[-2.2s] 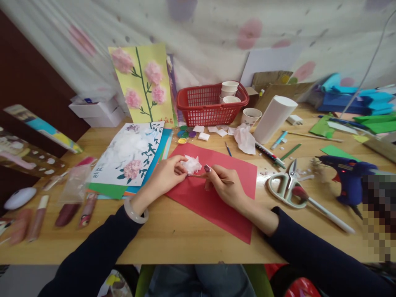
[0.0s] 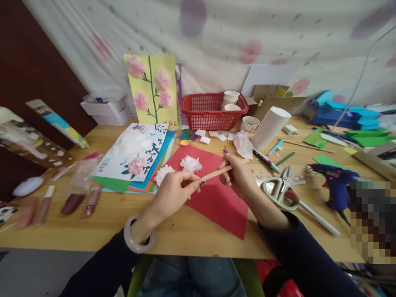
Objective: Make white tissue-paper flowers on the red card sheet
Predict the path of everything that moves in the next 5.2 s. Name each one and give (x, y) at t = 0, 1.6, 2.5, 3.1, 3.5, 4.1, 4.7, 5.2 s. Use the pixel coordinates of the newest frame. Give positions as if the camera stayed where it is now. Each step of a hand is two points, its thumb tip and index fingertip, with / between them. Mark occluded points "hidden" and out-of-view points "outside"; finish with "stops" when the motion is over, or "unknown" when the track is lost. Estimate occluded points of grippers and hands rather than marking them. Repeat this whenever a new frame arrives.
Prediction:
wooden craft stick: (223, 171) (286, 194) (221, 200) (209, 197) (209, 205) (210, 215) (209, 222) (209, 229)
right hand: (223, 152)/(220, 171) (306, 180)/(263, 180) (254, 188)/(212, 187) (240, 181)/(194, 184) (216, 197)/(192, 188) (196, 207)/(186, 199) (196, 226)/(189, 221) (188, 247)/(176, 209)

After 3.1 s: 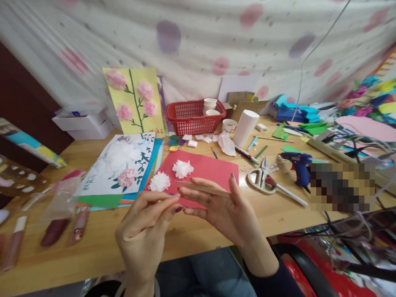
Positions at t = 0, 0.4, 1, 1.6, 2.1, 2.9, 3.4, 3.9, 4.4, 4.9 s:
wooden craft stick: (206, 190) (207, 198) (208, 208) (209, 214) (209, 220) (236, 181) (227, 199) (207, 200) (207, 184) (200, 191)
left hand: (176, 201)/(178, 195) (204, 193)/(215, 190) (169, 173)/(169, 180) (201, 196)/(202, 203) (173, 167)/(172, 177) (176, 203)/(175, 212) (180, 173)/(180, 181) (169, 176)/(169, 172) (159, 184)/(165, 175) (162, 196)/(171, 182)
right hand: (229, 172)/(192, 181) (212, 188)/(190, 186) (195, 203)/(184, 199) (197, 222)/(190, 219) (194, 240)/(177, 208) (240, 161)/(220, 175) (227, 172)/(197, 174) (183, 199)/(182, 190) (182, 183)/(186, 192) (175, 198)/(177, 201)

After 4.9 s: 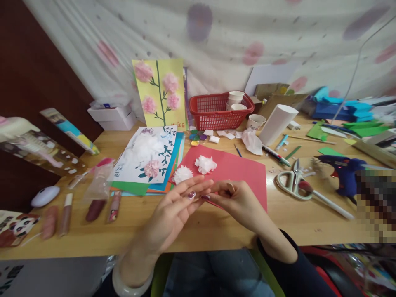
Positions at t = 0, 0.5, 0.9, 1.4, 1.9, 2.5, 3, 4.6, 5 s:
wooden craft stick: (231, 190) (240, 183) (241, 184) (253, 180) (250, 172) (250, 173) (251, 155) (247, 157) (247, 157)
left hand: (195, 191)/(203, 177) (171, 189)/(171, 176) (201, 192)/(205, 190) (165, 178)/(153, 202) (134, 195)/(137, 189) (122, 206)/(118, 214) unknown
right hand: (204, 194)/(204, 196) (212, 188)/(210, 194) (212, 194)/(207, 191) (228, 182)/(221, 183) (228, 173)/(224, 175) (236, 146)/(233, 159) (246, 141)/(240, 151) (242, 149)/(241, 153) (240, 148)/(240, 154)

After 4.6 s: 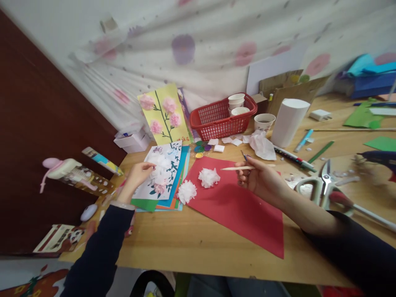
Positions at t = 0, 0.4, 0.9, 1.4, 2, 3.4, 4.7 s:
wooden craft stick: (249, 168) (247, 169) (241, 171) (240, 182) (243, 187) (244, 193) (242, 192)
small white tissue piece: hidden (161, 179) (176, 183) (210, 191) (219, 188) (221, 192) (211, 185)
right hand: (244, 159)/(239, 165) (240, 159)/(238, 166) (229, 168)/(229, 178) (231, 178)/(226, 187) (225, 186)/(231, 184) (224, 193)/(231, 191) (231, 184)/(227, 180)

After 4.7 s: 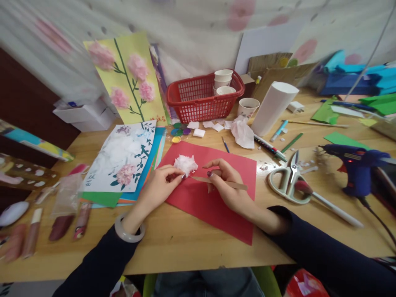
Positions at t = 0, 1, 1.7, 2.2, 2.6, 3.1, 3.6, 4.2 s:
wooden craft stick: (220, 182) (207, 183) (220, 174) (227, 166) stops
small white tissue piece: hidden hidden hidden hidden hidden (109, 151) (106, 153) (185, 191)
left hand: (183, 176)/(186, 177) (181, 176)/(184, 176) (173, 169)/(176, 165) (95, 149)/(96, 148) (102, 148)/(106, 144) (102, 149)/(102, 149) (101, 149)/(98, 150) (178, 188)/(177, 190)
right hand: (209, 174)/(205, 169) (200, 178)/(194, 171) (212, 169)/(208, 160) (218, 162)/(217, 155) (220, 160)/(219, 156) (219, 161)/(218, 158) (219, 161)/(219, 158) (221, 150)/(216, 157)

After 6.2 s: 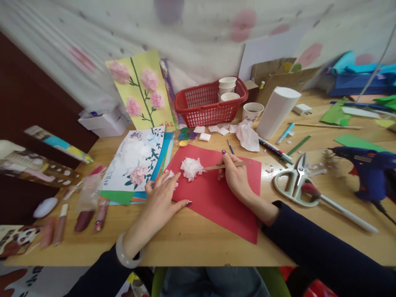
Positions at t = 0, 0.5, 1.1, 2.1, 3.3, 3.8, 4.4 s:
wooden craft stick: (225, 166) (234, 164) (234, 165) (223, 171) (214, 174) (222, 170) (216, 172)
small white tissue piece: hidden hidden (129, 153) (188, 181) hidden hidden hidden
left hand: (187, 199)/(184, 175) (131, 157)/(128, 156) (124, 151)/(126, 148) (184, 172)/(186, 175) (187, 192)/(182, 168) stops
right hand: (222, 150)/(221, 165) (232, 151)/(230, 162) (230, 151)/(229, 163) (219, 155)/(219, 172) (208, 161)/(216, 173) (216, 155)/(216, 171) (210, 160)/(214, 174)

